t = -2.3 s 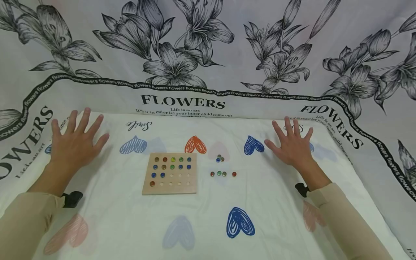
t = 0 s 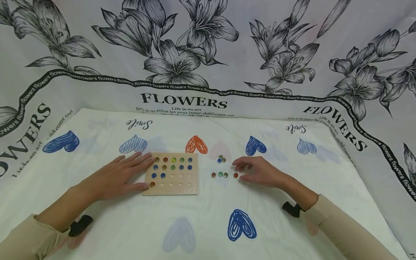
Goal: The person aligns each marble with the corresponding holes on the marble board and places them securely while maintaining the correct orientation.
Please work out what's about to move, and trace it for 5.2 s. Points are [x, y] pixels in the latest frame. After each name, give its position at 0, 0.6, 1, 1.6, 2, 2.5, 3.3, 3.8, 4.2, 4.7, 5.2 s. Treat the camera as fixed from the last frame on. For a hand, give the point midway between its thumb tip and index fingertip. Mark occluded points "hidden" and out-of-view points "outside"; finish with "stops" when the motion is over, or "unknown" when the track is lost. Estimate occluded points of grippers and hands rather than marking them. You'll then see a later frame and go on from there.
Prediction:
red glass marble: [235, 176] [235, 176] [235, 175] [236, 175] [229, 168] [216, 169] [197, 175] [186, 177] [177, 179] [164, 181] [162, 183]
right hand: [231, 173] [229, 174] [228, 174] [229, 174] [224, 171] [211, 172] [192, 178] [181, 179] [171, 182] [160, 184] [156, 184]

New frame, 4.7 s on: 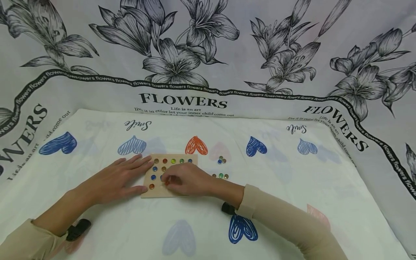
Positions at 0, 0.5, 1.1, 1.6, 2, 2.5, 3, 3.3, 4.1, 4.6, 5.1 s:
clear amber glass marble: [226, 176] [226, 176] [226, 176] [226, 176] [226, 176] [226, 176] [226, 176] [226, 176] [219, 170] [206, 171] [190, 172]
right hand: [159, 186] [155, 186] [153, 188] [179, 177] [207, 170] [215, 173] [219, 176] [220, 176] [214, 171] [200, 172] [184, 174]

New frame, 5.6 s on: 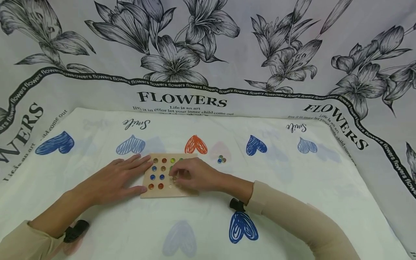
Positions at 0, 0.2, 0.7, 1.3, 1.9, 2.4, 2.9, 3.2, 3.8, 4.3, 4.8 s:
green glass marble: [220, 175] [220, 175] [220, 175] hidden hidden hidden [221, 175] [221, 175] [209, 169] [195, 171] [183, 174]
right hand: [167, 181] [163, 183] [161, 188] [169, 179] [196, 168] [210, 171] [214, 175] [214, 176] [202, 169] [187, 172] [175, 176]

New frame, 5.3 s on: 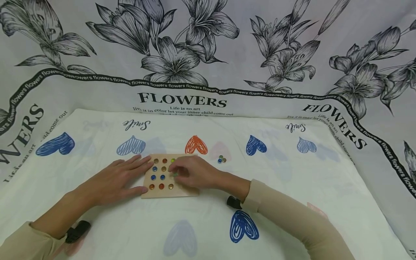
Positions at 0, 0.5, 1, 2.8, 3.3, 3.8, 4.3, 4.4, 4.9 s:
brown swirled glass marble: hidden hidden hidden [215, 175] [214, 176] [206, 173] [190, 180] [187, 182] [181, 185]
right hand: [166, 177] [162, 177] [162, 178] [208, 176] [207, 177] [200, 174] [183, 180] [181, 182] [174, 186]

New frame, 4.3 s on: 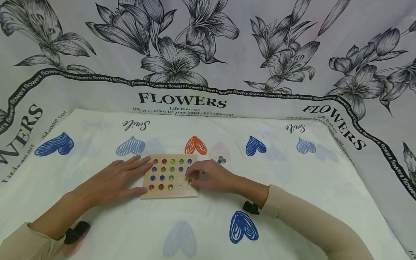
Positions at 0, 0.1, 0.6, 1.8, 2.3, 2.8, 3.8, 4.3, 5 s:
brown swirled glass marble: [190, 181] [187, 182] [180, 185] stops
olive amber glass marble: [224, 160] [224, 160] [224, 160] [224, 160] [224, 160] [224, 160] [224, 160] [213, 162] [195, 172]
right hand: [183, 181] [180, 182] [173, 187] [195, 164] [211, 160] [217, 158] [217, 159] [207, 162] [189, 173]

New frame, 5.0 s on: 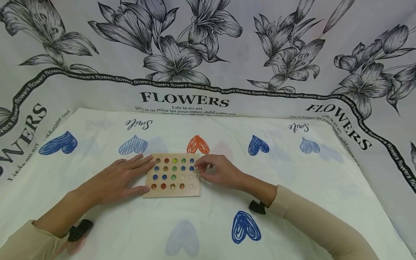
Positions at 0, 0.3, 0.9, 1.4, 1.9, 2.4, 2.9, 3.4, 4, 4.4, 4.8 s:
olive amber glass marble: [198, 172] [190, 174] [182, 175] stops
right hand: [192, 172] [184, 175] [175, 177] [175, 176] [177, 175] [196, 163] [214, 155] [216, 155] [215, 157] [216, 157] [212, 158]

